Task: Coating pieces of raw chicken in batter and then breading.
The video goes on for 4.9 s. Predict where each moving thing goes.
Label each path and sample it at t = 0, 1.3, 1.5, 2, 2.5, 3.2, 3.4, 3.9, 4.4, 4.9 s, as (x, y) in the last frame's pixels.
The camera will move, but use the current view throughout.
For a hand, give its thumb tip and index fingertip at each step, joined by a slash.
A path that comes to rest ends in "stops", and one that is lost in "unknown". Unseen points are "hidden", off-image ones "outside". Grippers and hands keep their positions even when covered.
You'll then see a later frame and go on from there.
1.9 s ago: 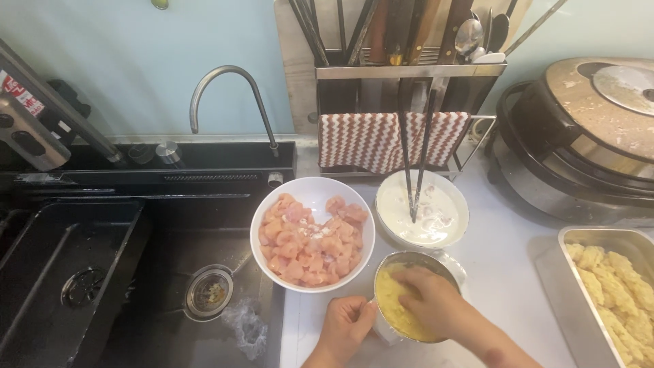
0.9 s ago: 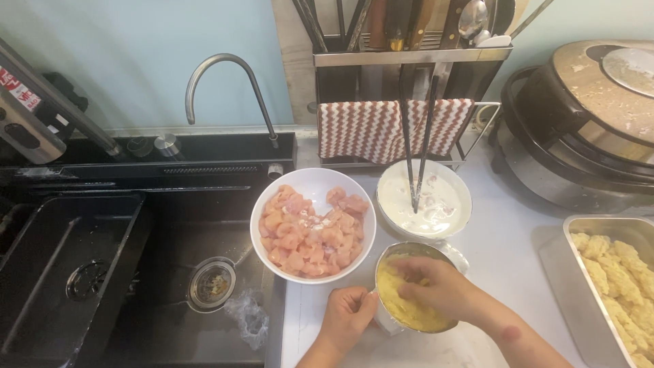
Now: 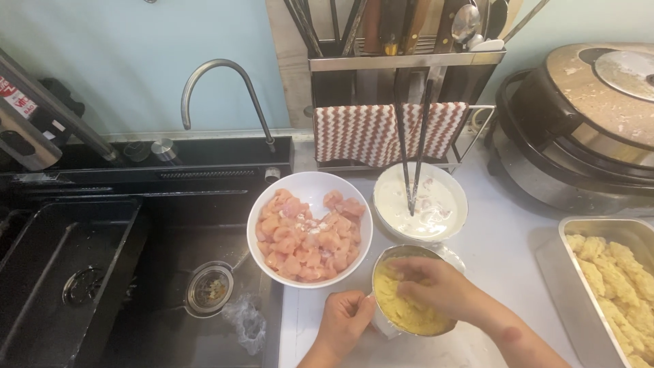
pair of black chopsticks: (413, 148) (413, 148) (413, 148) (413, 148) (458, 161) (514, 178) (505, 190) (502, 193) (549, 184) (518, 195)
coated chicken piece: hidden (525, 236) (637, 277) hidden hidden hidden hidden hidden hidden hidden
coated chicken piece: hidden hidden hidden hidden hidden hidden hidden (395, 198) (420, 196) (419, 208)
right hand: (402, 294)/(386, 269) (528, 250)/(514, 235) (639, 277)/(629, 261) (501, 160)/(488, 162) (437, 142)/(444, 171) (495, 170)/(486, 174) (484, 190)/(476, 186) (520, 161)/(490, 188) (554, 154)/(524, 181) (489, 190)/(490, 194)

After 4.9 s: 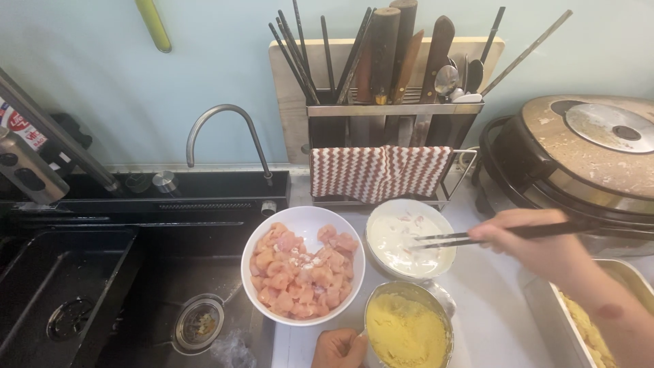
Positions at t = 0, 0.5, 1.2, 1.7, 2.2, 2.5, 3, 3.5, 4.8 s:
pair of black chopsticks: (503, 236) (545, 236) (564, 234) (501, 311) (434, 193) (398, 188) (393, 183) stops
coated chicken piece: (411, 245) (431, 219) (449, 208) (395, 319) (400, 317) (400, 317) hidden hidden hidden
right hand: (475, 232)/(477, 235) (588, 216)/(548, 230) (624, 217)/(578, 233) (487, 297)/(480, 312) (424, 157)/(424, 194) (394, 195)/(412, 205) (398, 337)/(392, 338) (394, 336)/(382, 304) (388, 330)/(378, 304)

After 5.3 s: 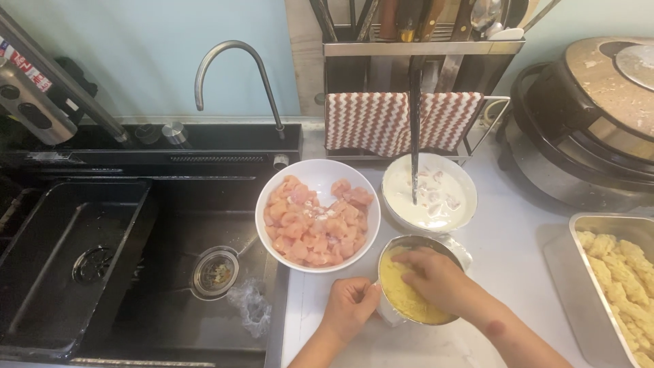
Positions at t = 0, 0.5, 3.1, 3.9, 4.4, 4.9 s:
pair of black chopsticks: (415, 133) (415, 133) (501, 146) (548, 188) (537, 203) (600, 193)
coated chicken piece: hidden hidden hidden (422, 195) (421, 211) (467, 175)
right hand: (407, 277)/(396, 258) (410, 276)/(398, 254) (466, 143)/(475, 164) (573, 156)/(535, 183) (562, 170)/(529, 198) outside/(607, 190)

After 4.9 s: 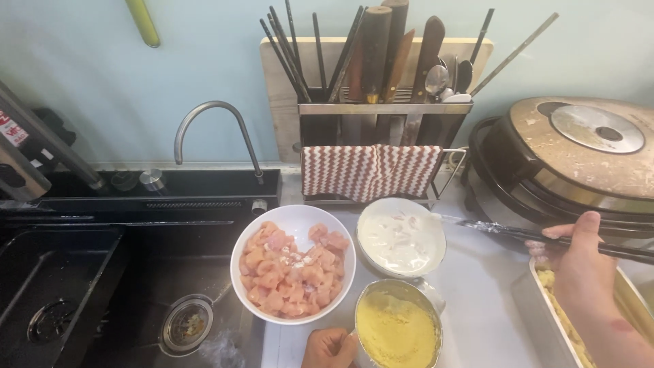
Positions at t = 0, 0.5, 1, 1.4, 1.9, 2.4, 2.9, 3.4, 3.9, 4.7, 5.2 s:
pair of black chopsticks: (547, 238) (543, 235) (542, 234) (526, 243) (499, 295) (406, 186) (383, 183) stops
coated chicken piece: (431, 222) (432, 216) (433, 216) (430, 234) (381, 315) (381, 315) hidden hidden hidden hidden hidden
right hand: (593, 215)/(551, 236) (606, 218)/(561, 235) (611, 218)/(562, 237) (628, 254)/(588, 266) (506, 277)/(483, 295) (385, 180)/(392, 195) (393, 336)/(388, 341) (383, 325)/(377, 296) (378, 339)/(370, 301) (380, 331)/(372, 304) (378, 325)/(373, 305)

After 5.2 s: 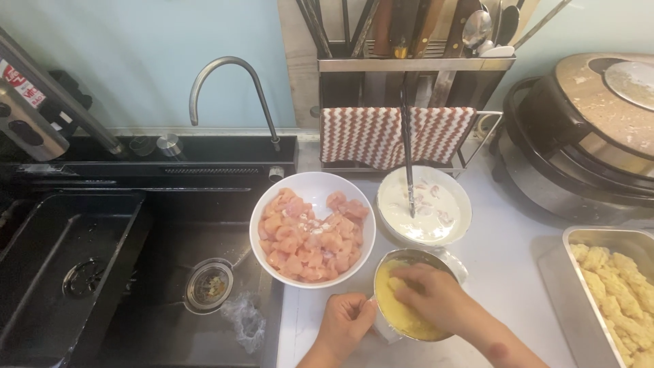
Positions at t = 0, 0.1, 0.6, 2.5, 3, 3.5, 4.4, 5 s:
pair of black chopsticks: (408, 148) (408, 148) (408, 148) (408, 148) (411, 156) (526, 163) (521, 193) (543, 198)
coated chicken piece: hidden hidden hidden hidden hidden hidden (407, 192) (422, 188)
right hand: (399, 292)/(394, 273) (401, 295)/(392, 273) (401, 293)/(393, 266) (609, 235)/(602, 218) (399, 147)/(408, 155) (497, 161)/(496, 164) (555, 167)/(520, 188) (549, 174)/(529, 183)

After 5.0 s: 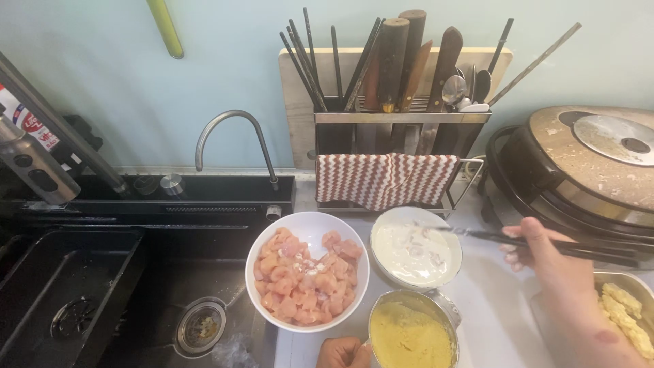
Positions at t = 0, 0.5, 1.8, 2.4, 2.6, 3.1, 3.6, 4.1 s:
pair of black chopsticks: (526, 242) (506, 245) (598, 259) (596, 249) (595, 260) (555, 283) (523, 290) (414, 197)
coated chicken piece: (413, 230) (405, 228) (460, 233) (459, 222) (464, 237) (440, 277) (405, 329) (405, 329)
right hand: (528, 221)/(511, 228) (522, 222)/(492, 238) (628, 230)/(580, 252) outside/(598, 251) (639, 232)/(589, 255) outside/(615, 298) (482, 281)/(469, 287) (402, 204)/(416, 211)

